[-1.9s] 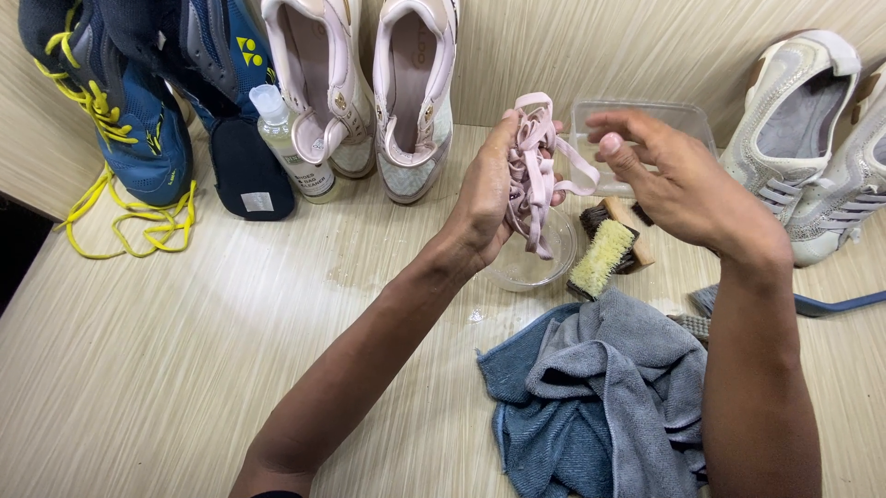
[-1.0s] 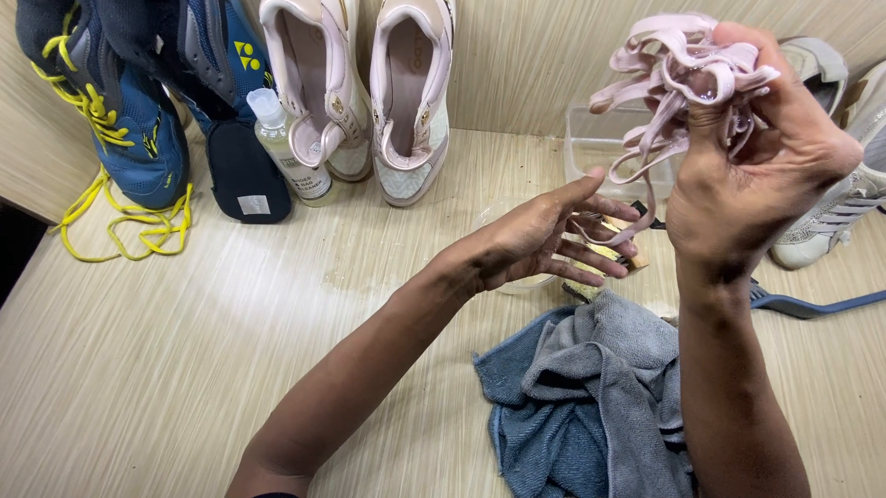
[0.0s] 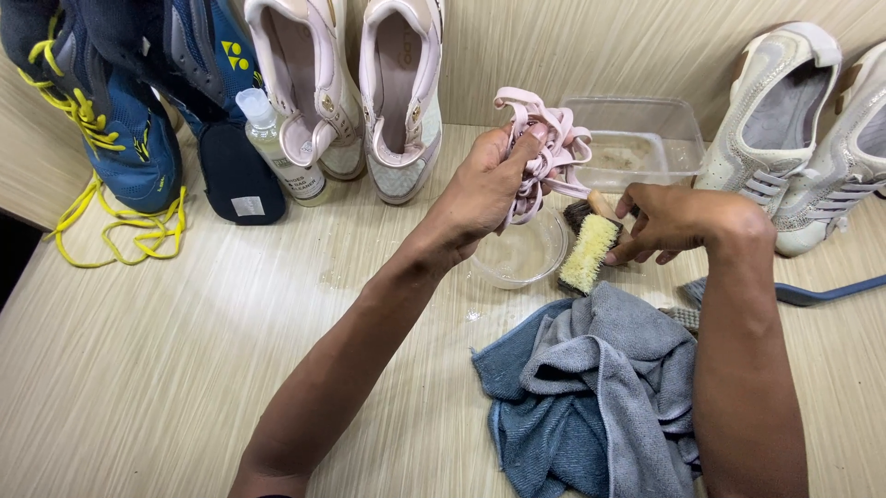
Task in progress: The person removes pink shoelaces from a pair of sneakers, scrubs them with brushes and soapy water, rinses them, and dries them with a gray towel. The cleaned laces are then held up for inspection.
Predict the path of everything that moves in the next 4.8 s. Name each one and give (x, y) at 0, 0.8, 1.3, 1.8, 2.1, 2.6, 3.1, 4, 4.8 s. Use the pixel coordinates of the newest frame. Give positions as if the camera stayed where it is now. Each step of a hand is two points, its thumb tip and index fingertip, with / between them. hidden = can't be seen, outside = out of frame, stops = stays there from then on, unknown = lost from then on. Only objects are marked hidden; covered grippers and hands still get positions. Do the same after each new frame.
pink shoelaces: (540, 149) (541, 153) (542, 163) (517, 152) (537, 159) (538, 164) (537, 159) (538, 151) (536, 157)
wooden brush with dark bristles: (598, 219) (608, 229) (643, 141) (557, 169) (585, 152) (592, 119) (596, 130) (584, 152) (579, 151)
left hand: (546, 123)/(577, 138) (543, 128)/(573, 122) (549, 137)/(563, 142) (531, 132)/(547, 135) (548, 131)/(569, 130) (545, 135)/(563, 141) (547, 134)/(560, 151) (555, 134)/(563, 154) (537, 109)/(571, 136)
right hand: (612, 266)/(622, 231) (631, 246)/(623, 217) (674, 163)/(660, 109) (533, 241)/(543, 103) (559, 242)/(596, 83) (541, 201)/(630, 39) (545, 204)/(636, 52) (549, 244)/(612, 36) (541, 240)/(596, 67)

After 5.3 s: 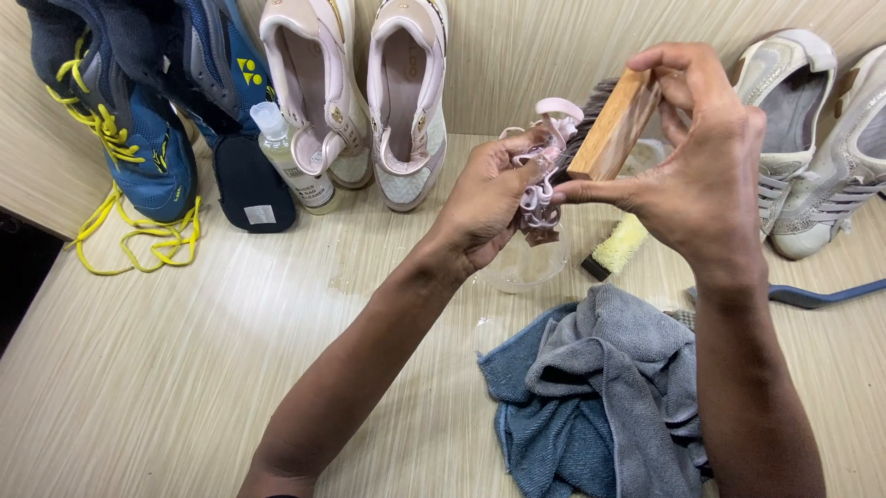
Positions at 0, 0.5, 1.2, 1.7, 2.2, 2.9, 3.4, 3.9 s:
pink shoelaces: (544, 166) (541, 165) (533, 172) (539, 161) (550, 182) (533, 167) (522, 176) (530, 161)
wooden brush with dark bristles: (608, 127) (598, 141) (564, 200) (561, 187) (610, 130) (570, 165) (546, 197) (637, 133)
left hand: (560, 152)/(573, 136) (557, 146)/(564, 127) (547, 162)/(574, 136) (554, 153)/(575, 136) (561, 163)/(586, 143) (557, 155)/(580, 148) (551, 146)/(572, 142) (516, 112)/(567, 131)
right hand: (545, 198)/(633, 72) (547, 212)/(630, 92) (549, 293)/(597, 216) (537, 235)/(594, 212) (556, 178)/(630, 166) (548, 232)/(605, 206) (539, 286)/(598, 244) (677, 73)/(675, 79)

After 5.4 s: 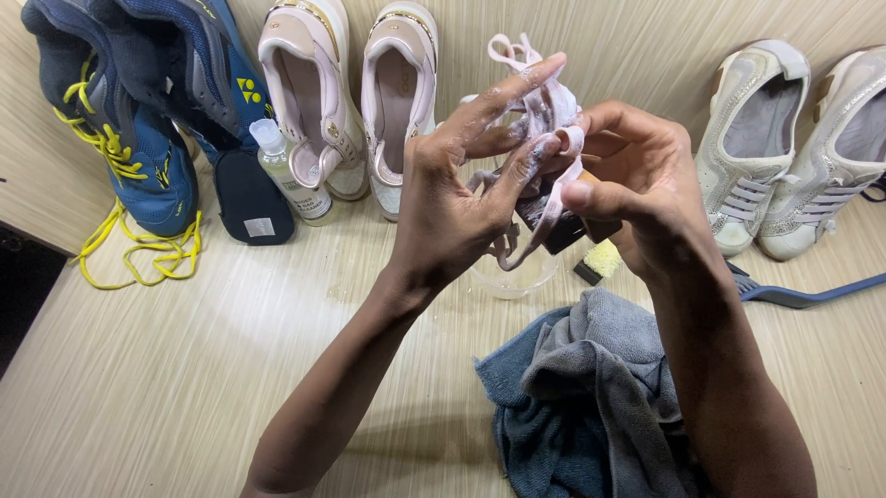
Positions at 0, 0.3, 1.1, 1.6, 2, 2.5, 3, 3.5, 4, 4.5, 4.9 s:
pink shoelaces: (543, 131) (554, 155) (554, 177) (538, 171) (508, 173) (511, 189) (508, 164) (501, 157) (522, 190) (539, 184) (521, 193)
wooden brush with dark bristles: (565, 210) (605, 208) (601, 209) (574, 198) (577, 168) (558, 145) (606, 149) (575, 216) hidden hidden hidden
left hand: (553, 139)/(555, 68) (541, 143)/(508, 84) (508, 103)/(596, 118) (551, 148)/(553, 173) (514, 164)/(523, 148) (532, 165)/(545, 164) (520, 126)/(538, 112) (494, 110)/(520, 104) (533, 121)/(542, 201) (538, 134)/(505, 181) (516, 155)/(476, 192)
right hand: (568, 193)/(571, 147) (640, 183)/(590, 134) (588, 226)/(577, 149) (527, 227)/(545, 178) (530, 227)/(597, 129) (508, 192)/(596, 141) (596, 127)/(662, 110) (597, 194)/(592, 199) (684, 260)/(524, 83) (526, 203)/(522, 216) (504, 210)/(498, 180)

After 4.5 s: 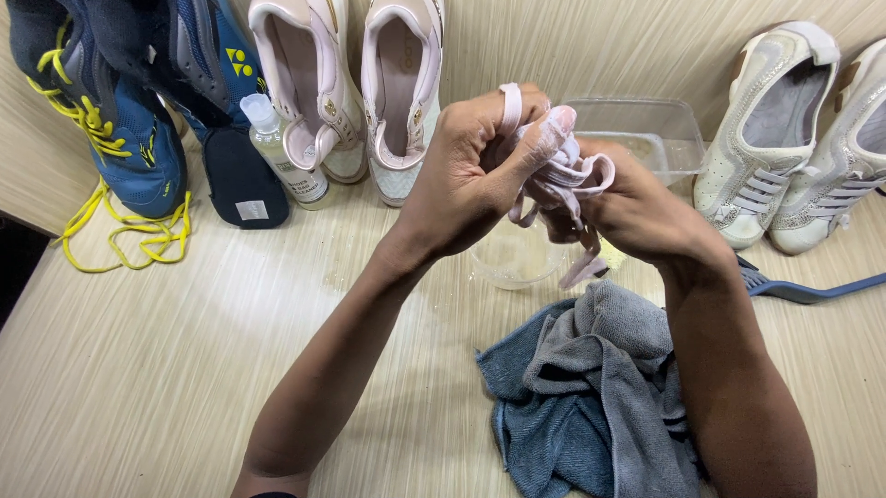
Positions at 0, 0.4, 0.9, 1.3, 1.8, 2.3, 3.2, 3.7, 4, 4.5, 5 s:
pink shoelaces: (556, 173) (533, 181) (532, 245) (529, 240) (531, 247) (509, 244) (513, 258) (499, 237) (509, 224) (527, 178) (551, 168)
left hand: (563, 117)/(522, 170) (532, 140)/(485, 180) (521, 264)/(516, 261) (495, 245)/(509, 227) (505, 254)/(513, 246) (482, 237)/(496, 211) (488, 260)/(507, 233) (498, 234)/(506, 208) (506, 198)/(511, 184) (528, 206)/(504, 157) (508, 240)/(519, 249)
right hand: (538, 192)/(534, 206) (513, 198)/(508, 166) (538, 249)/(533, 248) (550, 256)/(557, 217) (560, 226)/(549, 222) (523, 226)/(519, 219) (541, 244)/(537, 235) (503, 269)/(505, 228) (519, 216)/(513, 214) (528, 153)/(505, 162) (559, 140)/(538, 156)

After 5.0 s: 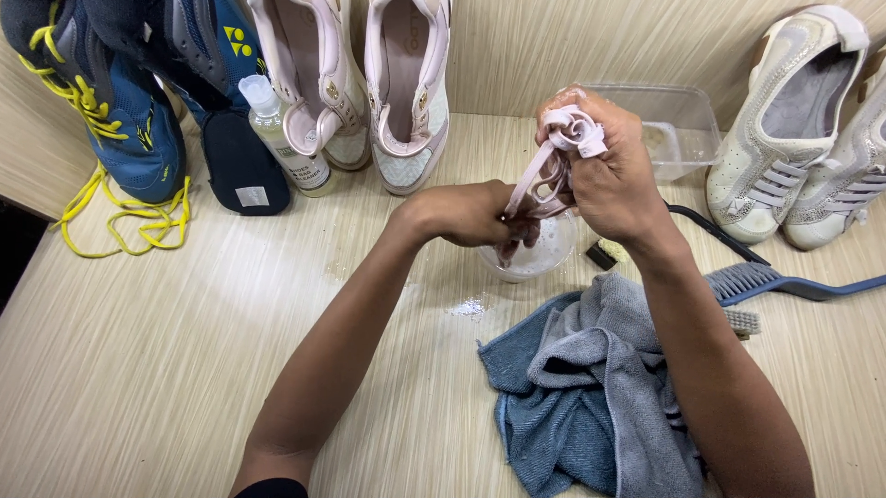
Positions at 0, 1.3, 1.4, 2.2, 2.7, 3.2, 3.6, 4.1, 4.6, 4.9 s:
pink shoelaces: (558, 159) (535, 152) (537, 153) (578, 160) (534, 144) (548, 160) (568, 140) (571, 165) (552, 166) (552, 175)
left hand: (512, 233)/(523, 242) (545, 200)/(540, 123) (574, 187)/(550, 135) (547, 197)/(559, 202) (540, 140)/(528, 192) (532, 153)/(519, 183) (572, 144)/(540, 192) (572, 134)/(574, 202) (554, 155)/(551, 189) (555, 135)/(546, 182)
right hand: (567, 129)/(546, 146) (514, 159)/(507, 167) (523, 159)/(503, 167) (577, 144)/(579, 154) (534, 174)/(523, 123) (574, 130)/(540, 145) (563, 133)/(529, 140) (587, 127)/(566, 140) (573, 122)/(535, 142) (574, 123)/(548, 159)

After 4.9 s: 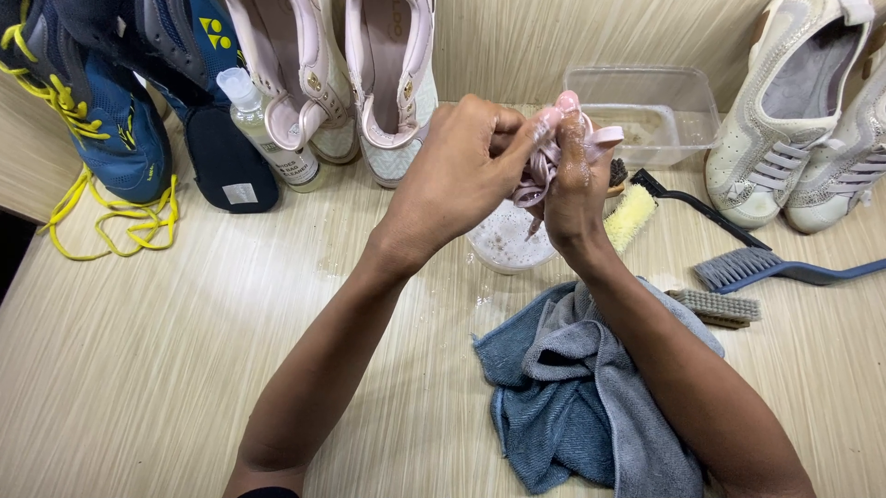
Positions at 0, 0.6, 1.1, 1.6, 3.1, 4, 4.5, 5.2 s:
pink shoelaces: (544, 163) (555, 150) (566, 135) (582, 130) (476, 81) (445, 78) (466, 70) hidden
gray towel: (612, 368) (612, 368) (646, 373) (534, 213) (504, 194) (477, 183) (566, 157) (547, 118)
left hand: (545, 122)/(537, 172) (591, 329)/(539, 305) (606, 349)/(617, 342) (511, 75)/(436, 85) (490, 59)/(457, 83) (444, 44)/(445, 54) (468, 52)/(472, 45) (511, 71)/(534, 69)
right hand: (565, 108)/(540, 146) (564, 89)/(554, 128) (554, 151)/(546, 137) (608, 141)/(543, 55) (547, 196)/(546, 197) (540, 136)/(548, 121) (686, 72)/(686, 85) (490, 166)/(538, 38)

